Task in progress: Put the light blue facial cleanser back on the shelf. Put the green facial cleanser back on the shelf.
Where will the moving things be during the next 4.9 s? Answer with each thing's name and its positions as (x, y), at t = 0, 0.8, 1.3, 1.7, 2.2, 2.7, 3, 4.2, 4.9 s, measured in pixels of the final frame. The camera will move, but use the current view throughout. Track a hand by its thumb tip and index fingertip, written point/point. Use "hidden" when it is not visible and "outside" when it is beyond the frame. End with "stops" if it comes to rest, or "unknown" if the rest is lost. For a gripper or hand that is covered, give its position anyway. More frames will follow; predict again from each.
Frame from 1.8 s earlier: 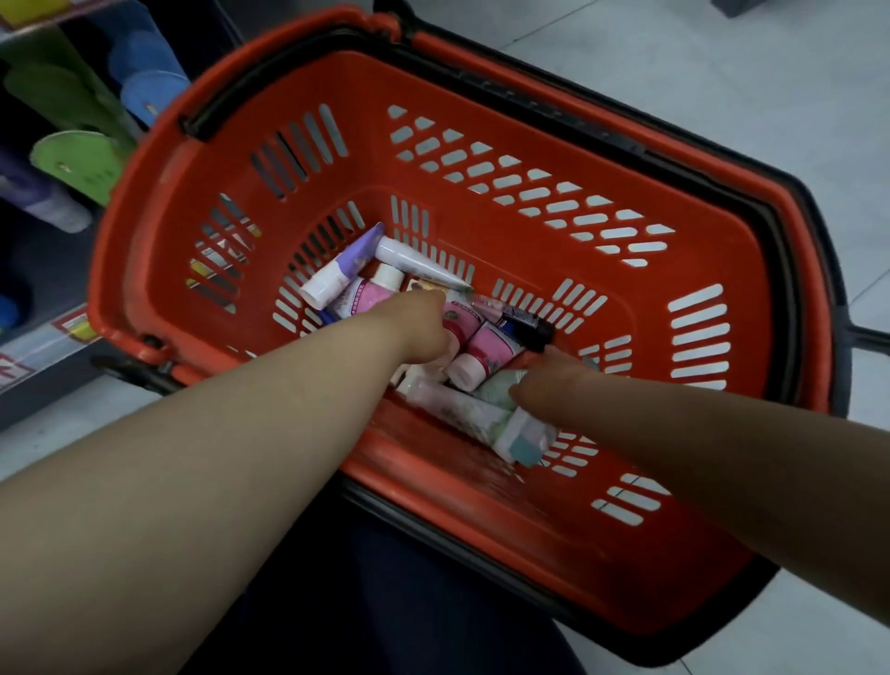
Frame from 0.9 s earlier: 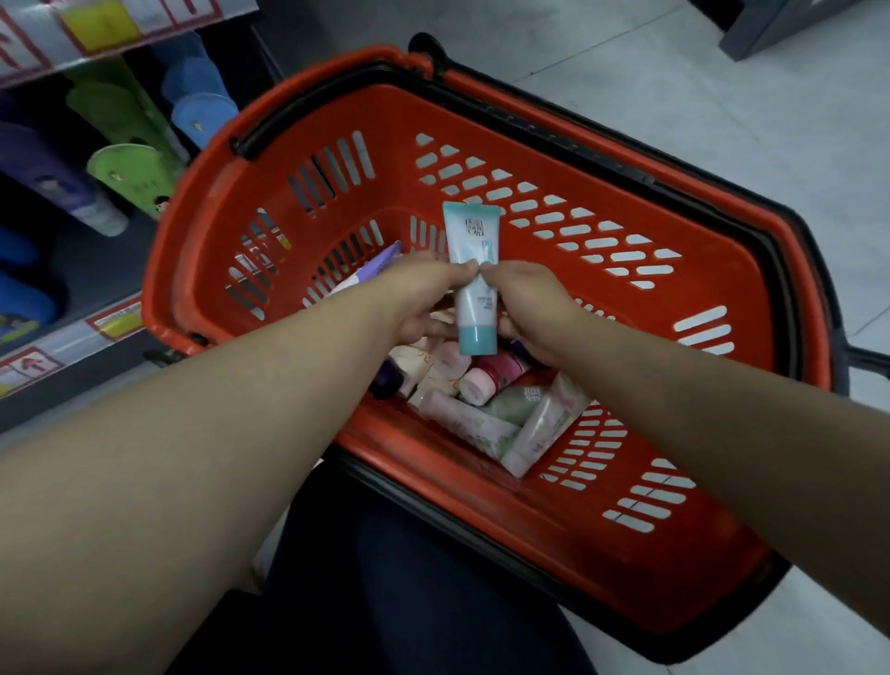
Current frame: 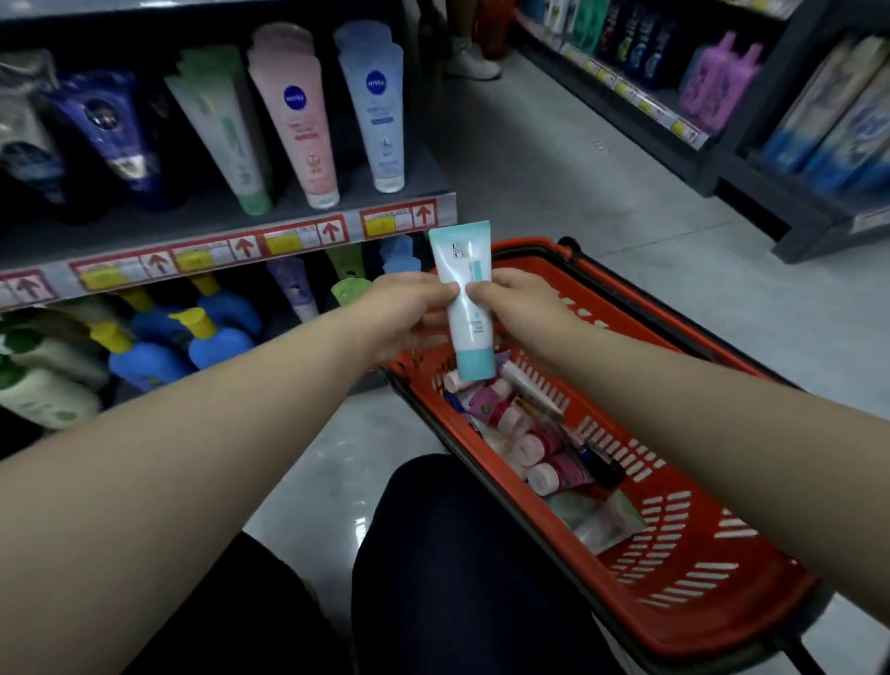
light blue facial cleanser tube: (467, 299) (588, 483) (574, 485) stops
green and white facial cleanser tube: (539, 501) (539, 501) (512, 481) (527, 434) (525, 357) (449, 290) (355, 195) outside outside
left hand: (460, 290)/(465, 291) (539, 454)/(515, 451) (535, 437)/(519, 438) (518, 406)/(502, 380) (518, 375)/(526, 371) (450, 295)/(460, 293) (373, 204)/(386, 204) outside outside
right hand: (464, 286)/(458, 286) (584, 508)/(590, 496) (513, 498)/(503, 477) (548, 410)/(548, 422) (535, 380)/(522, 374) (456, 301)/(446, 292) (371, 204)/(363, 206) outside outside

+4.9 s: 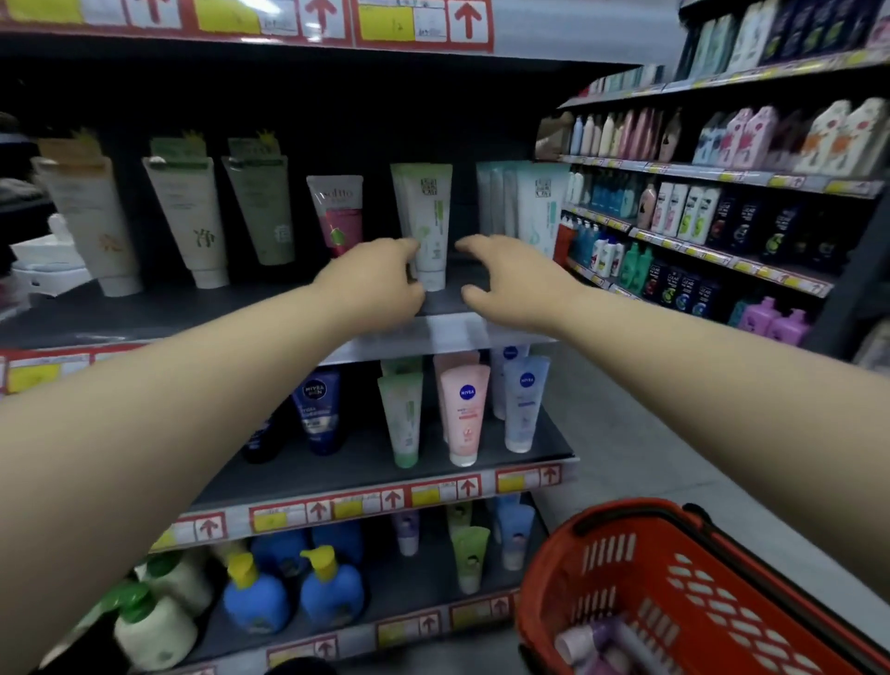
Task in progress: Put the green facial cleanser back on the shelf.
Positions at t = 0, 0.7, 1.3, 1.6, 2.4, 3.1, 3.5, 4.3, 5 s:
green and white facial cleanser tube: outside outside outside outside outside outside outside (640, 593) (483, 303)
left hand: (418, 280)/(420, 244) (602, 561)/(584, 504) outside outside outside outside outside (621, 567)/(618, 555) (484, 307)/(485, 289)
right hand: (463, 284)/(457, 238) (622, 558)/(603, 499) outside outside outside outside outside (617, 568)/(596, 552) (490, 312)/(475, 301)

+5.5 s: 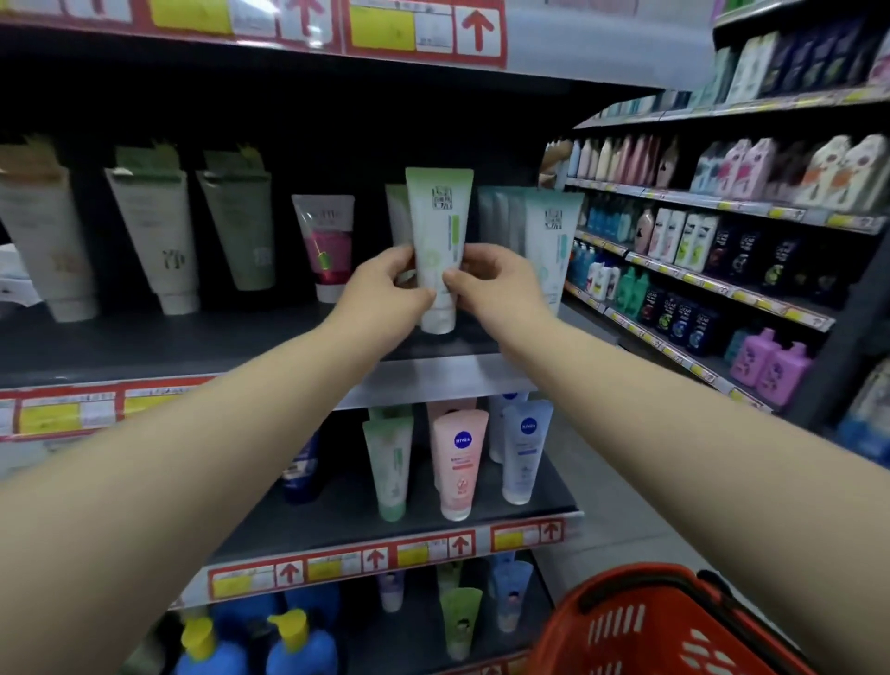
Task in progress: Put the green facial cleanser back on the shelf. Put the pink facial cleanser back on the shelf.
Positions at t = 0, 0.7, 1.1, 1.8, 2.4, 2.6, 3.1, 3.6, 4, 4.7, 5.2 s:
green and white facial cleanser tube: (438, 248) (429, 263) (429, 251) stops
pink facial cleanser tube: outside outside outside outside outside outside outside outside (597, 663) (449, 462) (336, 256)
left hand: (433, 292)/(442, 242) (420, 318)/(422, 267) (494, 463)/(495, 399) outside/(627, 645) outside outside outside outside outside (460, 487)/(438, 456) (331, 276)/(318, 254)
right hand: (448, 276)/(447, 253) (446, 293)/(459, 263) (497, 461)/(489, 404) outside outside outside outside outside outside (466, 493)/(461, 497) (336, 286)/(337, 274)

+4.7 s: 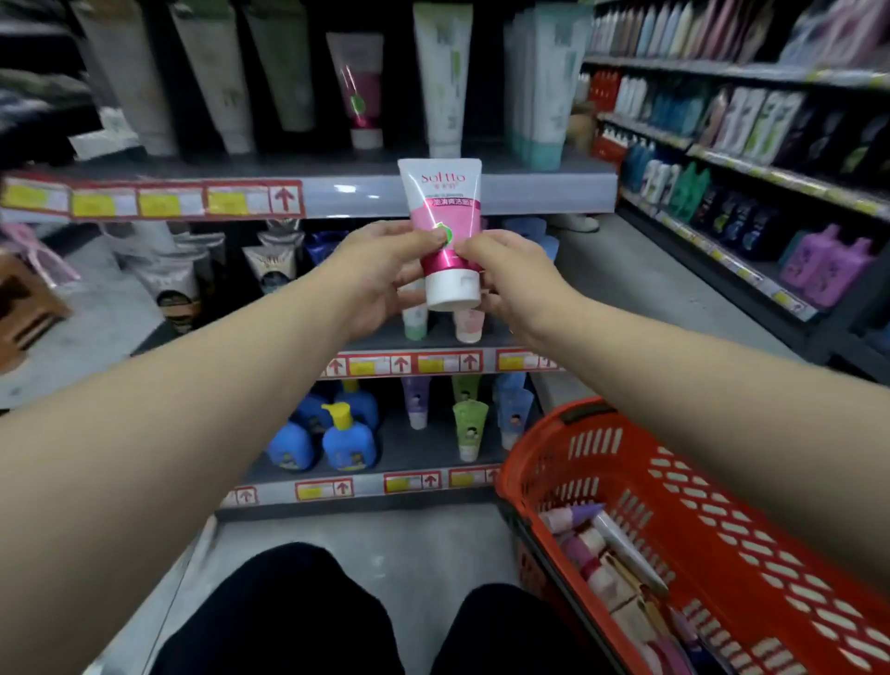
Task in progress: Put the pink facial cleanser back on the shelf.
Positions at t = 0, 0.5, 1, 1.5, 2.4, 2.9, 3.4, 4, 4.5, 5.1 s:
pink facial cleanser tube: (445, 231) (352, 54) (350, 80) (339, 72) hidden hidden hidden hidden hidden hidden
pink facial cleanser tube: (666, 654) (666, 654) (666, 654) (666, 654) (666, 654) (666, 654) (668, 645) (670, 633) (631, 558) (547, 541)
left hand: (449, 236)/(437, 231) (354, 77)/(344, 63) (345, 108)/(351, 78) (342, 124)/(356, 106) (559, 417)/(558, 383) (625, 558)/(627, 542) (649, 655)/(655, 648) (671, 625)/(670, 644) (627, 553)/(632, 564) (545, 533)/(548, 541)
right hand: (454, 245)/(450, 246) (359, 88)/(360, 82) (364, 114)/(366, 110) (363, 105)/(378, 102) (571, 423)/(567, 382) (652, 592)/(645, 555) (665, 664)/(668, 658) (664, 606)/(656, 626) (623, 561)/(609, 558) (549, 544)/(540, 545)

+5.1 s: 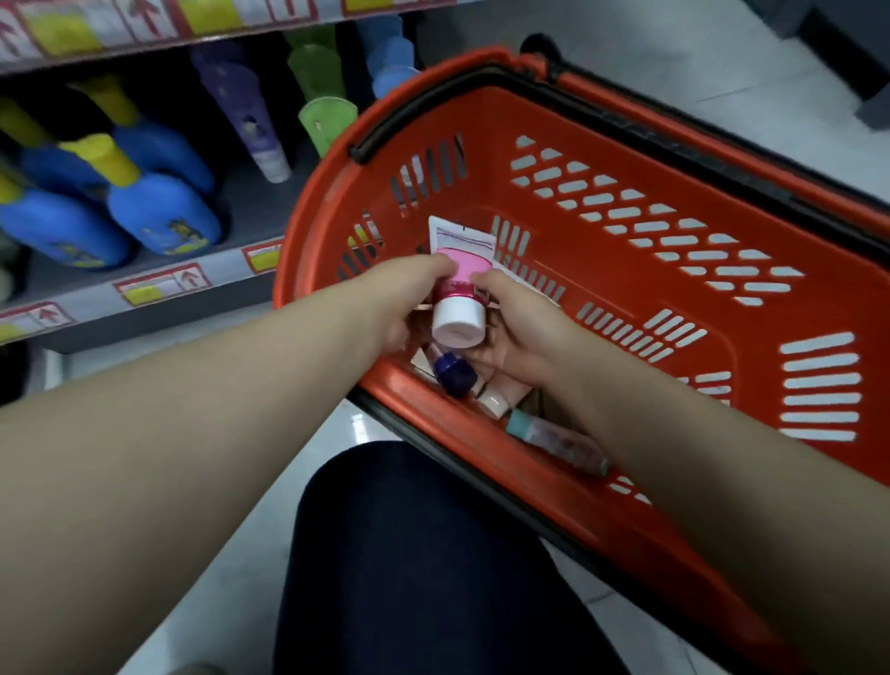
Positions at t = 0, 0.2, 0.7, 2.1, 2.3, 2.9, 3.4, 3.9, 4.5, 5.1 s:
pink facial cleanser tube: (460, 278) (458, 227) (359, 94) hidden hidden hidden hidden hidden hidden hidden
left hand: (457, 270)/(462, 277) (453, 228)/(463, 226) (348, 92)/(350, 92) unknown
right hand: (464, 282)/(453, 286) (464, 237)/(452, 233) (378, 117)/(349, 103) unknown

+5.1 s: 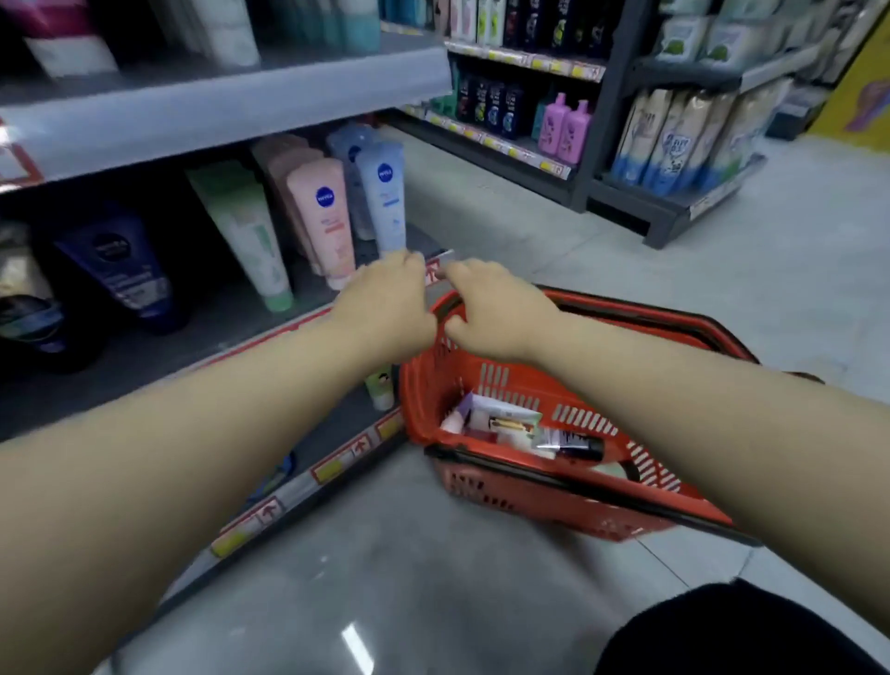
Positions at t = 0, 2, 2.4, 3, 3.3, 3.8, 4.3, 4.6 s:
pink facial cleanser tube: hidden (462, 481) (478, 446) (466, 402) (456, 380) (372, 260) outside outside
right hand: (450, 319)/(444, 277) (470, 481)/(468, 484) (486, 455)/(472, 451) (479, 397)/(469, 398) (465, 373)/(454, 374) (378, 259)/(362, 255) outside outside

